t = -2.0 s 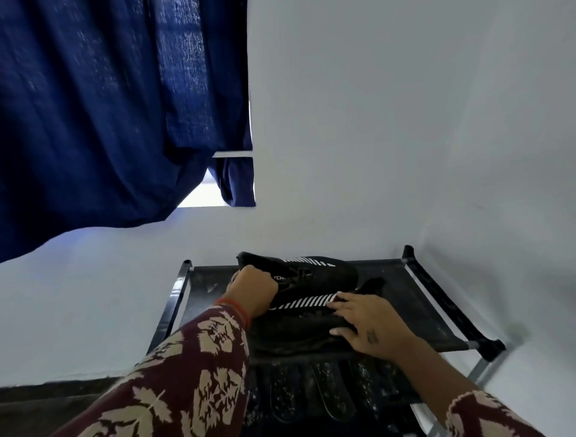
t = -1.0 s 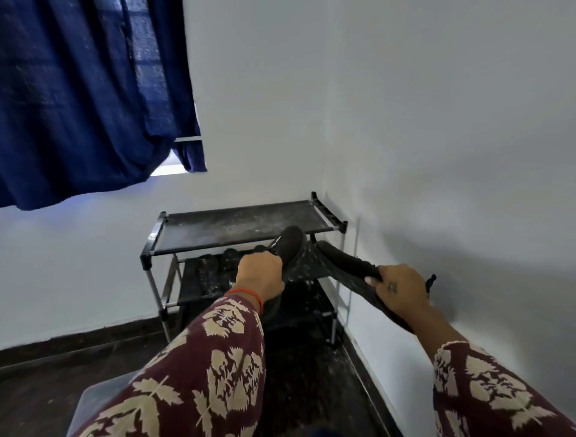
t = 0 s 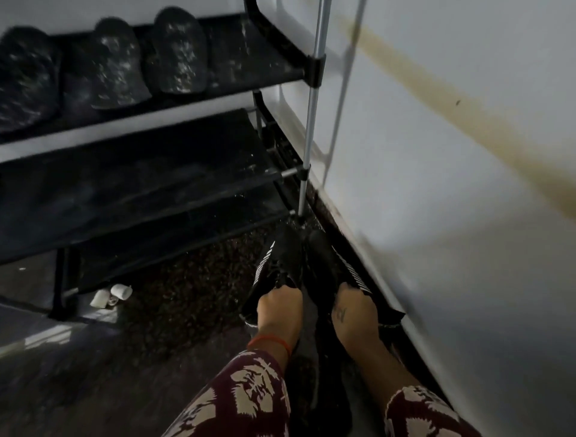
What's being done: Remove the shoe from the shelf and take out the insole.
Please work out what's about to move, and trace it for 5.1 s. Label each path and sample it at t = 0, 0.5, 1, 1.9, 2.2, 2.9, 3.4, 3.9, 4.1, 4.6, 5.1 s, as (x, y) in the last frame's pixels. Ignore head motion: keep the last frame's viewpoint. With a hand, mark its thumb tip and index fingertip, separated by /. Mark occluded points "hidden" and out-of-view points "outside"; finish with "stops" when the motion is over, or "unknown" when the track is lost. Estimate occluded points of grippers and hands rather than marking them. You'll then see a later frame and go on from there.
black sneaker with white stripes: (275, 275) (275, 277) (275, 290) stops
black sneaker with white stripes: (347, 279) (327, 284) stops
black speckled insole: outside outside outside outside outside outside (37, 408) (12, 424) stops
black speckled insole: (25, 79) (25, 79) (25, 79) outside outside (60, 351) (96, 362) (81, 375) stops
black speckled insole: (117, 65) (117, 65) (117, 65) (117, 65) (117, 65) (117, 65) (117, 65) (117, 65) (117, 65) (117, 65) (89, 52)
black speckled insole: (177, 52) (177, 52) (177, 52) (177, 52) (177, 52) (177, 52) (177, 52) (177, 52) (177, 52) (177, 52) (155, 42)
left hand: (287, 297)/(289, 299) (310, 279)/(294, 261) (9, 71)/outside outside outside outside (44, 430)/(35, 427) outside outside outside (113, 88)/(97, 88)
right hand: (341, 295)/(344, 291) (316, 277)/(329, 274) (98, 68)/(178, 56) (22, 88)/(32, 86) outside (103, 368)/(86, 358) (104, 377)/(122, 356) outside/(50, 287) outside (124, 29)/(172, 4) (181, 83)/(208, 69)

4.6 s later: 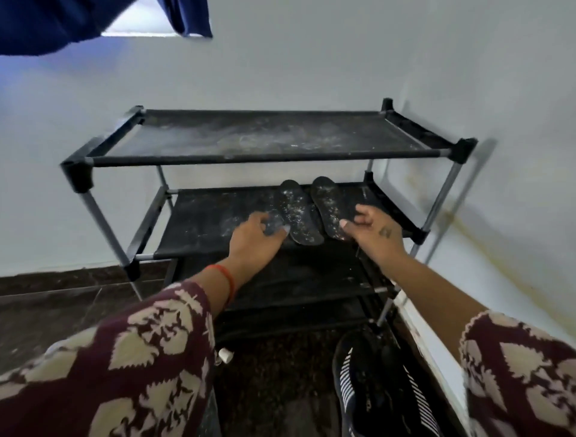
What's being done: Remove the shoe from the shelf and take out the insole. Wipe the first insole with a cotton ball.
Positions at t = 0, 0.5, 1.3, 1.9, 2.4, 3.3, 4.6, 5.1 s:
black speckled insole: (299, 213) (300, 212) (281, 334) (272, 389) (269, 403) (263, 381) stops
black speckled insole: (330, 207) (326, 205) (304, 308) (306, 393) (306, 395) (303, 373) stops
white cotton ball: (42, 422) (42, 422) (42, 422) (42, 422) (42, 422) (42, 422) hidden (27, 416)
left hand: (287, 224)/(268, 213) (301, 230)/(294, 229) (277, 370)/(273, 350) (259, 435)/(257, 415) (269, 432)/(254, 428) (111, 344)/(70, 322) outside/(4, 427) outside/(3, 428)
right hand: (338, 221)/(355, 206) (334, 229)/(348, 222) (325, 375)/(323, 357) outside/(317, 422) (309, 424)/(324, 421) (112, 339)/(157, 309) (28, 430)/(33, 427) (17, 426)/(28, 416)

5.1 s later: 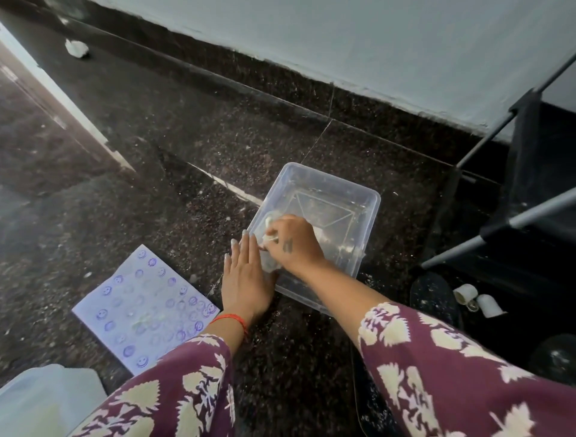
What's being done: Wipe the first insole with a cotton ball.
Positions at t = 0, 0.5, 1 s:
black speckled insole: (371, 392) (371, 392) (392, 367)
white cotton ball: (269, 231) (403, 287) (395, 346)
left hand: (276, 261)/(247, 227) (358, 301)/(352, 275) (361, 351)/(357, 344)
right hand: (262, 237)/(269, 231) (399, 292)/(394, 277) (394, 346)/(388, 340)

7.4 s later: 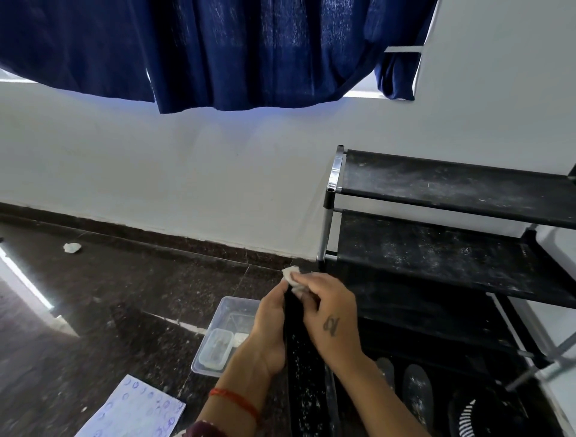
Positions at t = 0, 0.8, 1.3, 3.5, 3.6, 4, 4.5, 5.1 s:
black speckled insole: hidden hidden hidden hidden hidden (304, 351) (304, 350) (305, 339)

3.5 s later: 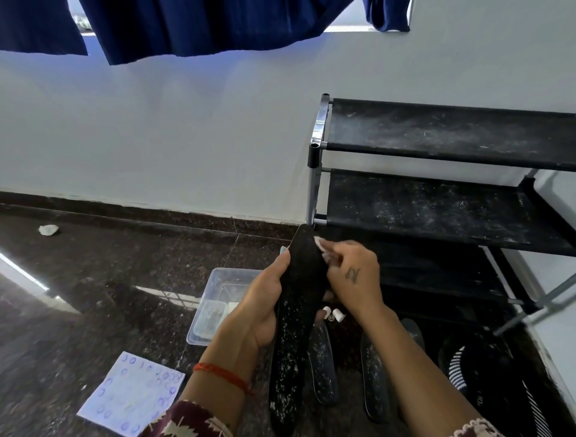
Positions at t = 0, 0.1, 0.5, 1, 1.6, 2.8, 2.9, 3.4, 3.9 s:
black speckled insole: hidden hidden (293, 325) (292, 324) (293, 312) (287, 289) (290, 286) (293, 285) (298, 283)
white cotton ball: hidden hidden (291, 274) (283, 274) (280, 278) (273, 272) (278, 266) (283, 260) (285, 257)

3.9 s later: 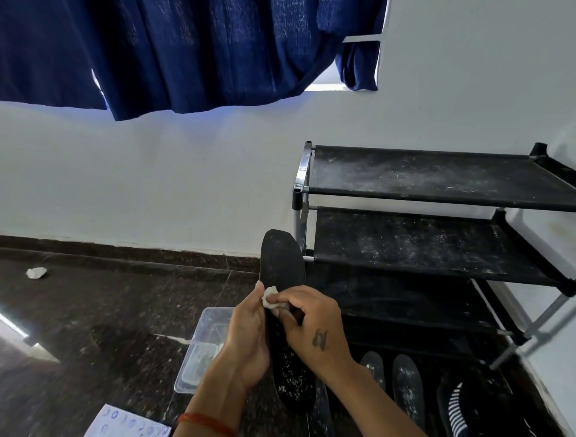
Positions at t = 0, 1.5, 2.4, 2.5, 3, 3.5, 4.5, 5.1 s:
black speckled insole: (284, 323) (283, 323) (284, 314) (285, 314) (282, 312) (276, 313) (279, 309) (276, 305)
white cotton ball: (271, 297) (276, 304) (273, 294) (274, 294) (263, 312) (259, 321) (287, 312) (279, 325)
left hand: (261, 281)/(297, 292) (264, 283)/(296, 299) (270, 286)/(293, 290) (271, 287)/(294, 292) (259, 280)/(294, 296) (255, 285)/(293, 301) (263, 289)/(299, 302) (257, 288)/(300, 302)
right hand: (276, 304)/(267, 296) (277, 310)/(269, 303) (279, 301)/(269, 296) (279, 302)/(269, 297) (267, 319)/(258, 312) (265, 325)/(257, 316) (296, 322)/(284, 317) (291, 334)/(276, 329)

